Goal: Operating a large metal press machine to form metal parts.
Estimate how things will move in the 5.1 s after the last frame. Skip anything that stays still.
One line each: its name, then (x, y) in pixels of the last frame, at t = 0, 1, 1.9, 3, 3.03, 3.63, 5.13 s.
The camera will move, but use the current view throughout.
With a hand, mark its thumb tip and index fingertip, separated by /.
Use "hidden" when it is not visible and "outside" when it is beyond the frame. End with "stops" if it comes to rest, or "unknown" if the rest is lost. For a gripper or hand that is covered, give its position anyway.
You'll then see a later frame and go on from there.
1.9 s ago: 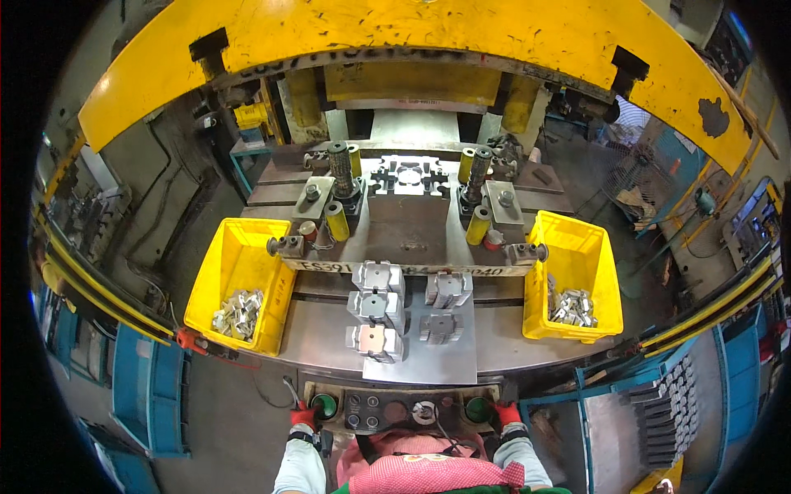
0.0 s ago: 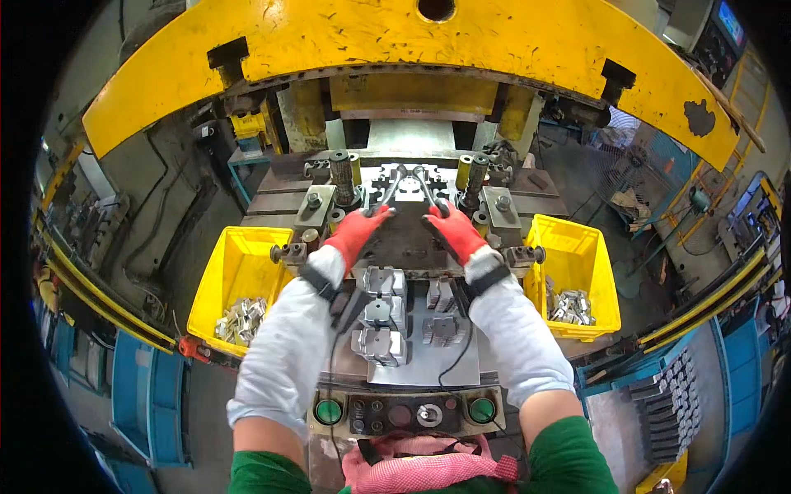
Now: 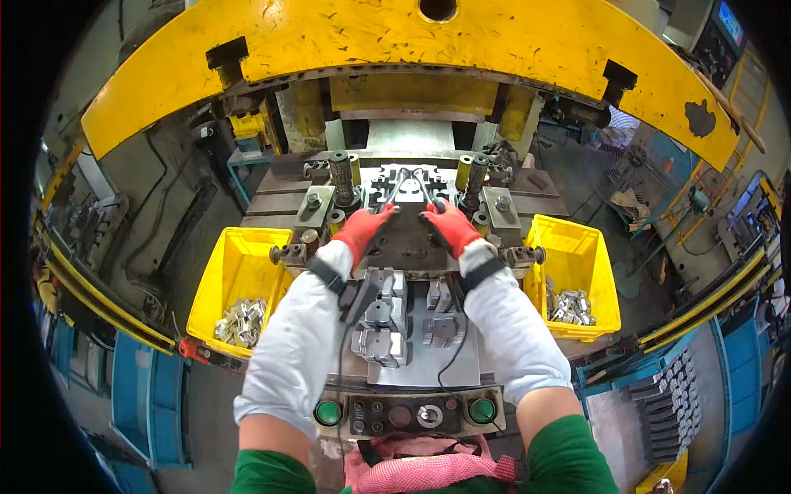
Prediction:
metal magnetic pickup wand: (394, 190) (245, 332) (262, 397) (292, 399) (294, 398) (296, 390) (297, 242)
metal magnetic pickup wand: (425, 190) (474, 302) (527, 234) (589, 310) (594, 329) hidden (501, 228)
flat notched metal blank: hidden (453, 277) (408, 182) (408, 182) (408, 182) (408, 182) hidden
left hand: (394, 213)/(388, 216) (257, 364)/(256, 365) (284, 412)/(280, 413) (311, 413)/(307, 417) (314, 412)/(308, 416) (328, 412)/(297, 405) (300, 291)/(292, 278)
right hand: (423, 215)/(429, 210) (480, 336)/(483, 319) (517, 268)/(521, 254) (556, 338)/(570, 330) (558, 352)/(573, 346) (485, 410)/(510, 403) (500, 274)/(512, 255)

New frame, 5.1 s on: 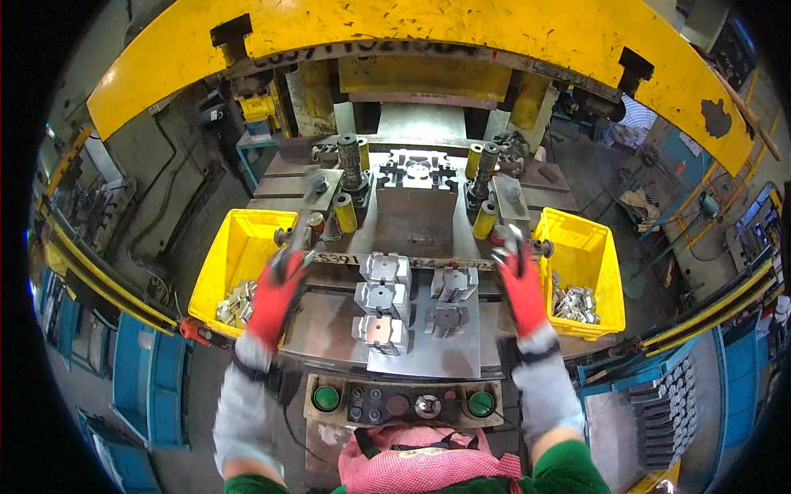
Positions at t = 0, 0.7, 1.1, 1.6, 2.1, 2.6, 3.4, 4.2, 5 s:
metal magnetic pickup wand: (302, 225) (269, 241) (254, 310) (252, 311) (243, 354) (246, 368) (244, 375) (258, 378) (259, 386)
metal magnetic pickup wand: (509, 219) (580, 270) (466, 338) (449, 200) (433, 183) (439, 178) (437, 168) (449, 170) (423, 179)
flat notched metal blank: (447, 319) (447, 319) (447, 319) (437, 169) (419, 167) (417, 166) (434, 145) (420, 166) (418, 169)
small formed metal bracket: (409, 168) (276, 203) hidden hidden hidden hidden hidden hidden hidden
small formed metal bracket: (426, 168) (579, 240) hidden hidden hidden hidden hidden hidden hidden
left hand: (302, 274)/(295, 261) (269, 282)/(271, 275) (257, 341)/(260, 351) (264, 352)/(265, 352) (262, 383)/(265, 383) (265, 397)/(267, 398) (262, 402)/(265, 403) (275, 400)/(279, 404) (275, 408)/(279, 412)
right hand: (506, 266)/(519, 246) (558, 312)/(577, 291) (484, 376)/(488, 354) (454, 235)/(458, 221) (437, 206)/(444, 201) (452, 198)/(454, 192) (434, 198)/(443, 192) (443, 196)/(448, 198) (413, 203)/(430, 196)

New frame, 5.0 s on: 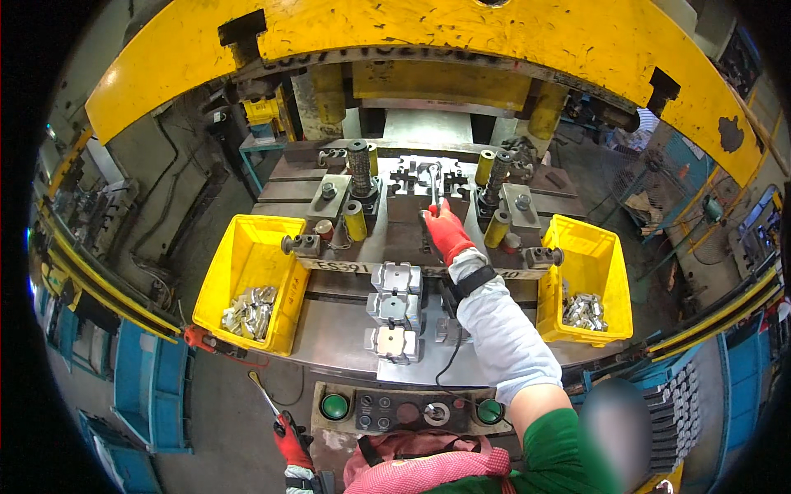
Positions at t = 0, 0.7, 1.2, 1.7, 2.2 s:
metal magnetic pickup wand: (266, 395) (305, 388) (300, 382) (299, 380) (303, 386)
metal magnetic pickup wand: (434, 186) (580, 392) hidden hidden hidden
left hand: (282, 417)/(286, 421) (322, 402)/(316, 409) (330, 405)/(305, 400) (329, 402)/(303, 400) (316, 401)/(308, 405)
right hand: (425, 211)/(441, 203) (560, 398)/(576, 395) (493, 410)/(513, 404) (492, 408)/(512, 403) (506, 408)/(516, 403)

